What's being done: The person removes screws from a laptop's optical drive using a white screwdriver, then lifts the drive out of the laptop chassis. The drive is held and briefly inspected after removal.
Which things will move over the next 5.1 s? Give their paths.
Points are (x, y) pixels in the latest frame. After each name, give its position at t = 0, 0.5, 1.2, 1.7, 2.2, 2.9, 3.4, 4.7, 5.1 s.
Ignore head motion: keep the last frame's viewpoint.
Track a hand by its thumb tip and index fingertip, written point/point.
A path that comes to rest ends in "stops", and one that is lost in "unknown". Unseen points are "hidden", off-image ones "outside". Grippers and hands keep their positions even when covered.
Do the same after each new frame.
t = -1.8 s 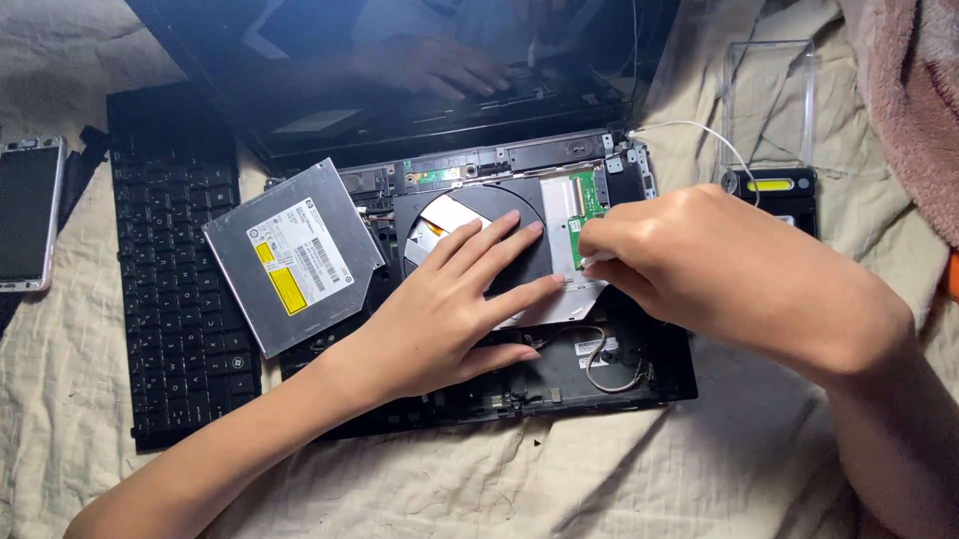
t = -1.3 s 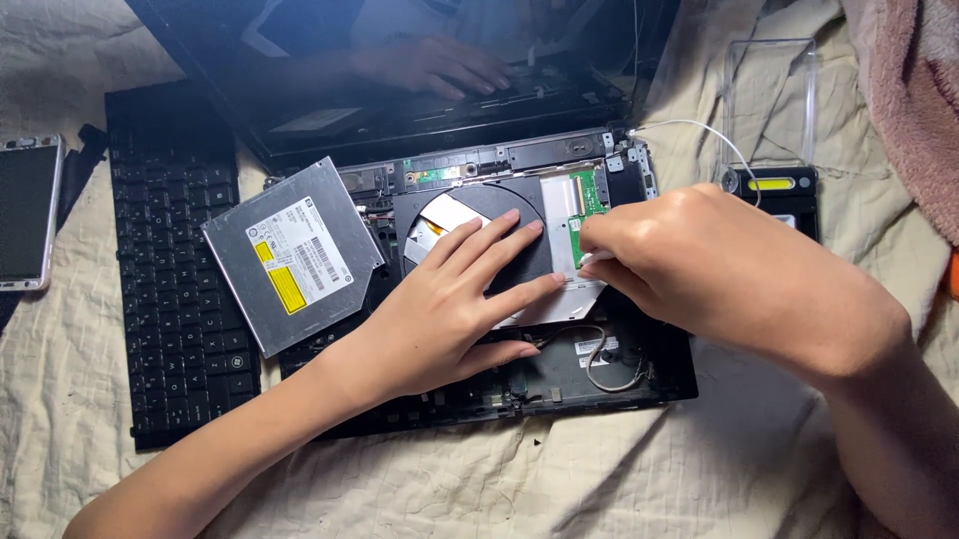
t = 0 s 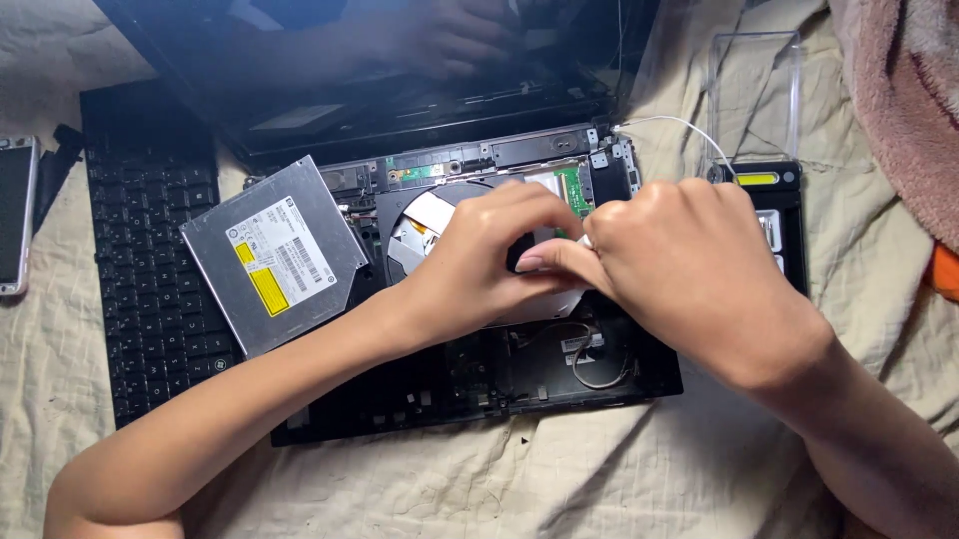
white screwdriver: (586, 241) (589, 251) (589, 255) (589, 240) (587, 244) (585, 249) hidden (575, 262) hidden
left hand: (583, 277)/(570, 243) (577, 256)/(596, 256) (580, 258)/(591, 254) (566, 236)/(580, 246) (583, 253)/(572, 240) (587, 268)/(588, 245) (573, 251)/(571, 260) (487, 224)/(546, 156) (488, 228)/(538, 161)
right hand: (538, 260)/(632, 254) (585, 267)/(644, 277) (628, 269)/(638, 286) (571, 256)/(635, 259) (559, 244)/(616, 261) (581, 252)/(624, 260) (628, 272)/(628, 284) (616, 257)/(620, 287) (576, 241)/(601, 262)

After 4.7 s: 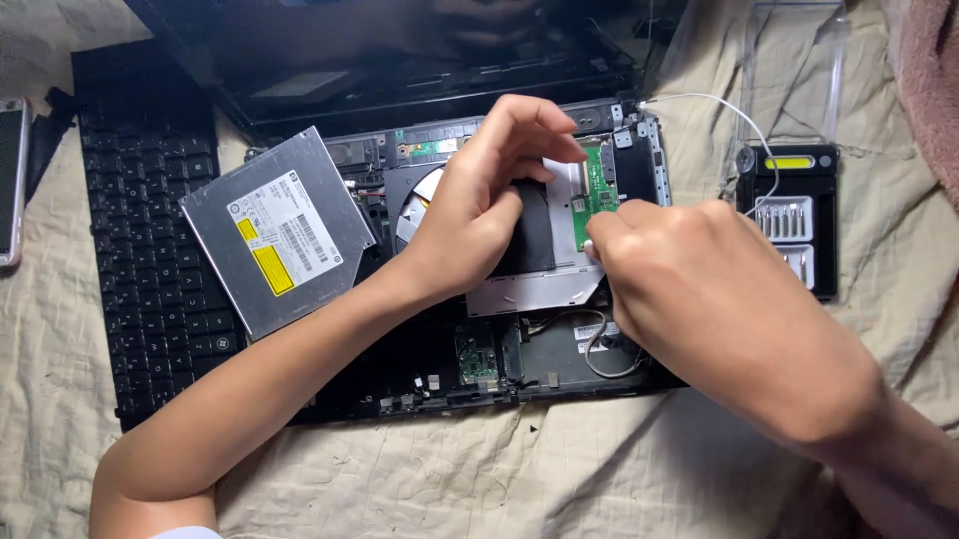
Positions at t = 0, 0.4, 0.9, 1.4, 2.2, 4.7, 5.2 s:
silver optical drive cover with label: (279, 232) (279, 232) (279, 232) (279, 232) (279, 232) (308, 229) (305, 234)
left hand: (498, 207)/(565, 134) (499, 212)/(557, 140) (501, 200)/(551, 141) (471, 173)/(517, 120) (491, 222)/(542, 206) (360, 348)/(363, 135) (357, 326)/(348, 132)
right hand: (635, 245)/(637, 278) (592, 227)/(617, 250) (592, 235)/(609, 257) (598, 229)/(604, 251) (604, 237)/(622, 209) unknown

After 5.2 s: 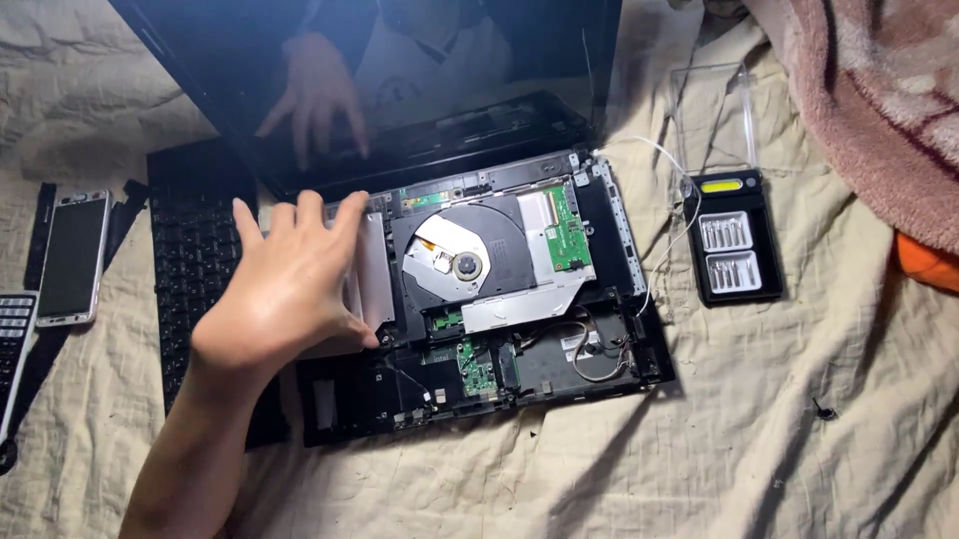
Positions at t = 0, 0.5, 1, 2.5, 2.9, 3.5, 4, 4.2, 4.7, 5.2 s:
silver optical drive cover with label: (327, 277) (307, 291) (476, 242) (496, 247) (506, 248) (511, 244) (519, 244) stops
white screwdriver: hidden hidden (629, 186) hidden hidden (773, 187) (663, 206) (650, 211) (610, 201) (602, 201)
left hand: (372, 352)/(359, 193) (288, 259)/(314, 233) (479, 167)/(497, 147) (525, 343)/(533, 180) (523, 338)/(533, 183) (526, 340)/(545, 196) (533, 333)/(553, 203) stops

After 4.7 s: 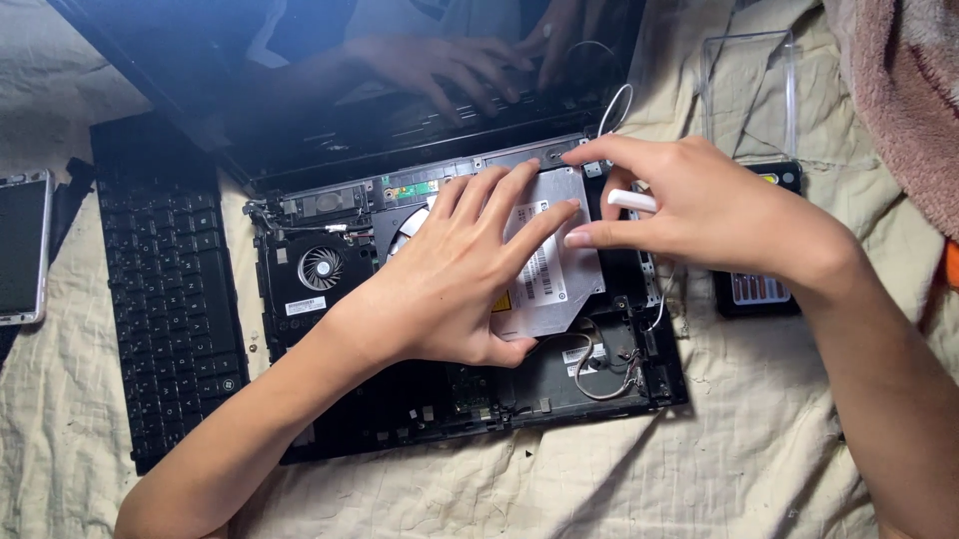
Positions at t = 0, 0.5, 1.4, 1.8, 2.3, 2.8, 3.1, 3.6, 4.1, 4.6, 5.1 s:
white screwdriver: (632, 201) (621, 198) (623, 192) (620, 196) (625, 190) (624, 191) (621, 193) (625, 194) (641, 220) (595, 134) (589, 129)
left hand: (527, 348)/(568, 209) (530, 344)/(567, 203) (547, 344)/(575, 206) (562, 340)/(582, 203) (525, 356)/(553, 179) (490, 355)/(553, 226) (482, 351)/(545, 233) (501, 343)/(546, 232) (541, 341)/(544, 232) (527, 319)/(539, 240) (523, 319)/(541, 239)
right hand: (574, 243)/(564, 168) (574, 252)/(563, 173) (576, 244)/(561, 163) (576, 244)/(564, 176) (573, 246)/(565, 176) (579, 244)/(572, 157) (579, 243)/(571, 159) (578, 248)/(567, 163) (595, 272)/(591, 160) (576, 148)/(578, 145) (567, 142)/(573, 150)

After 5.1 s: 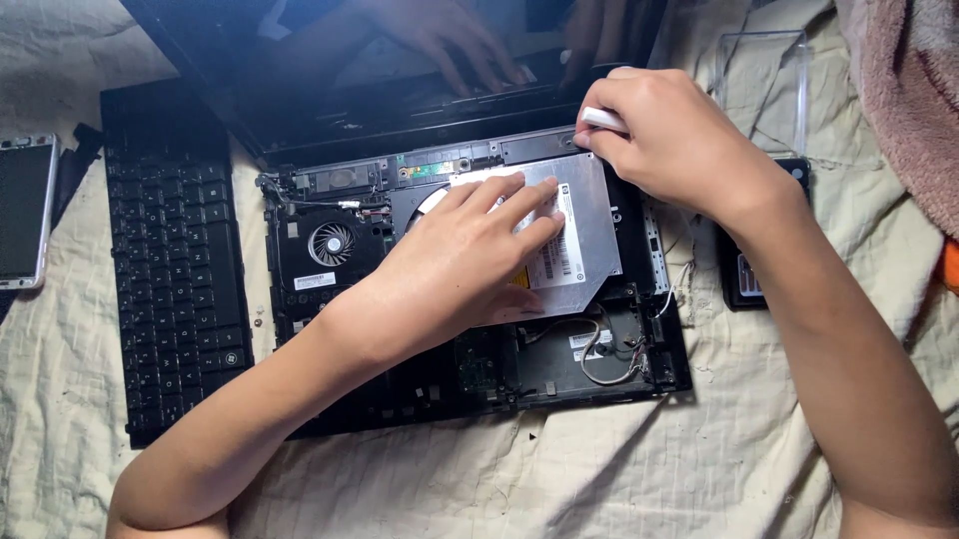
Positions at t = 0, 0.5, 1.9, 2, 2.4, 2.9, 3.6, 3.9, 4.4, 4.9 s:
white screwdriver: (604, 120) (595, 114) (637, 268) (635, 270) (628, 275) (769, 232) (718, 248) (704, 263) stops
left hand: (530, 304)/(553, 225) (528, 304)/(554, 224) (535, 306)/(551, 223) (535, 307)/(551, 224) (532, 306)/(550, 225) (536, 306)/(573, 229) (558, 343)/(628, 264) (553, 344)/(631, 266) (547, 361)/(628, 265) (554, 373)/(629, 265)
right hand: (582, 131)/(587, 140) (586, 122)/(596, 131) (641, 259)/(636, 261) (652, 256)/(634, 262) (674, 253)/(632, 270) (726, 214)/(728, 222) (692, 252)/(686, 249) (659, 273)/(675, 257) (654, 278)/(679, 258) (654, 276)/(686, 259)

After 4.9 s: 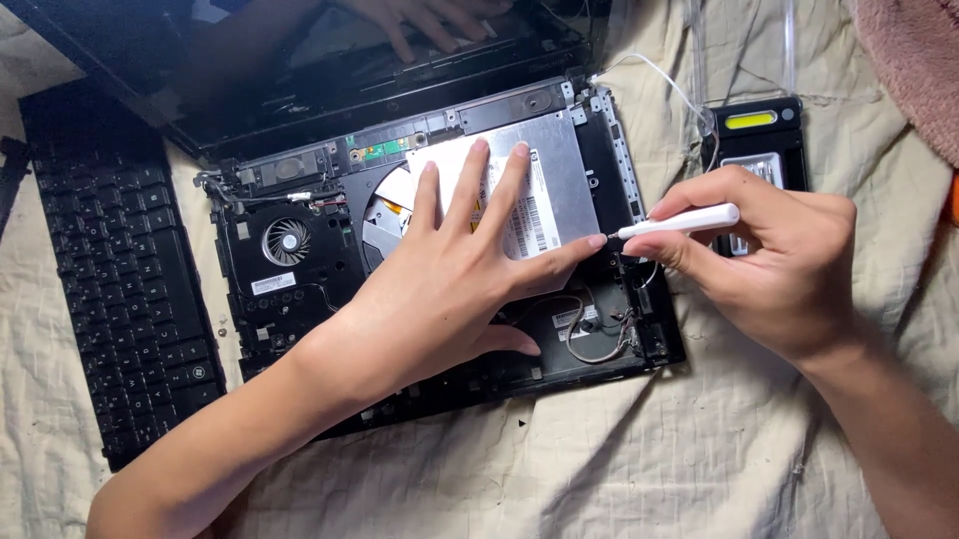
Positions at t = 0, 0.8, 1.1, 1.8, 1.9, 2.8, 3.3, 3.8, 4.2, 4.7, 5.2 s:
white screwdriver: (679, 223) (683, 219) (683, 221) (720, 207) (718, 224) (673, 276) (685, 271) (672, 267) (692, 230) (596, 248) (596, 235)
tiny screw: (608, 237) (614, 233) (612, 236) (610, 209) (594, 206) (580, 258) (583, 270) (583, 270) (581, 253) hidden hidden
left hand: (535, 355)/(602, 234) (537, 354)/(604, 233) (538, 356)/(601, 230) (541, 208)/(540, 206) (542, 211)/(547, 205) (568, 255)/(582, 262) (569, 273)/(573, 263) (584, 290)/(582, 261) (590, 335)/(570, 161) (581, 303)/(575, 171) (583, 295)/(574, 170)
right hand: (630, 243)/(664, 221) (632, 237)/(669, 220) (635, 238)/(668, 221) (671, 229)/(687, 189) (659, 249)/(686, 195) (642, 286)/(670, 273) (654, 293)/(678, 260) (659, 279)/(656, 258) (658, 239)/(677, 218) (608, 252)/(627, 247) (610, 240)/(635, 239)

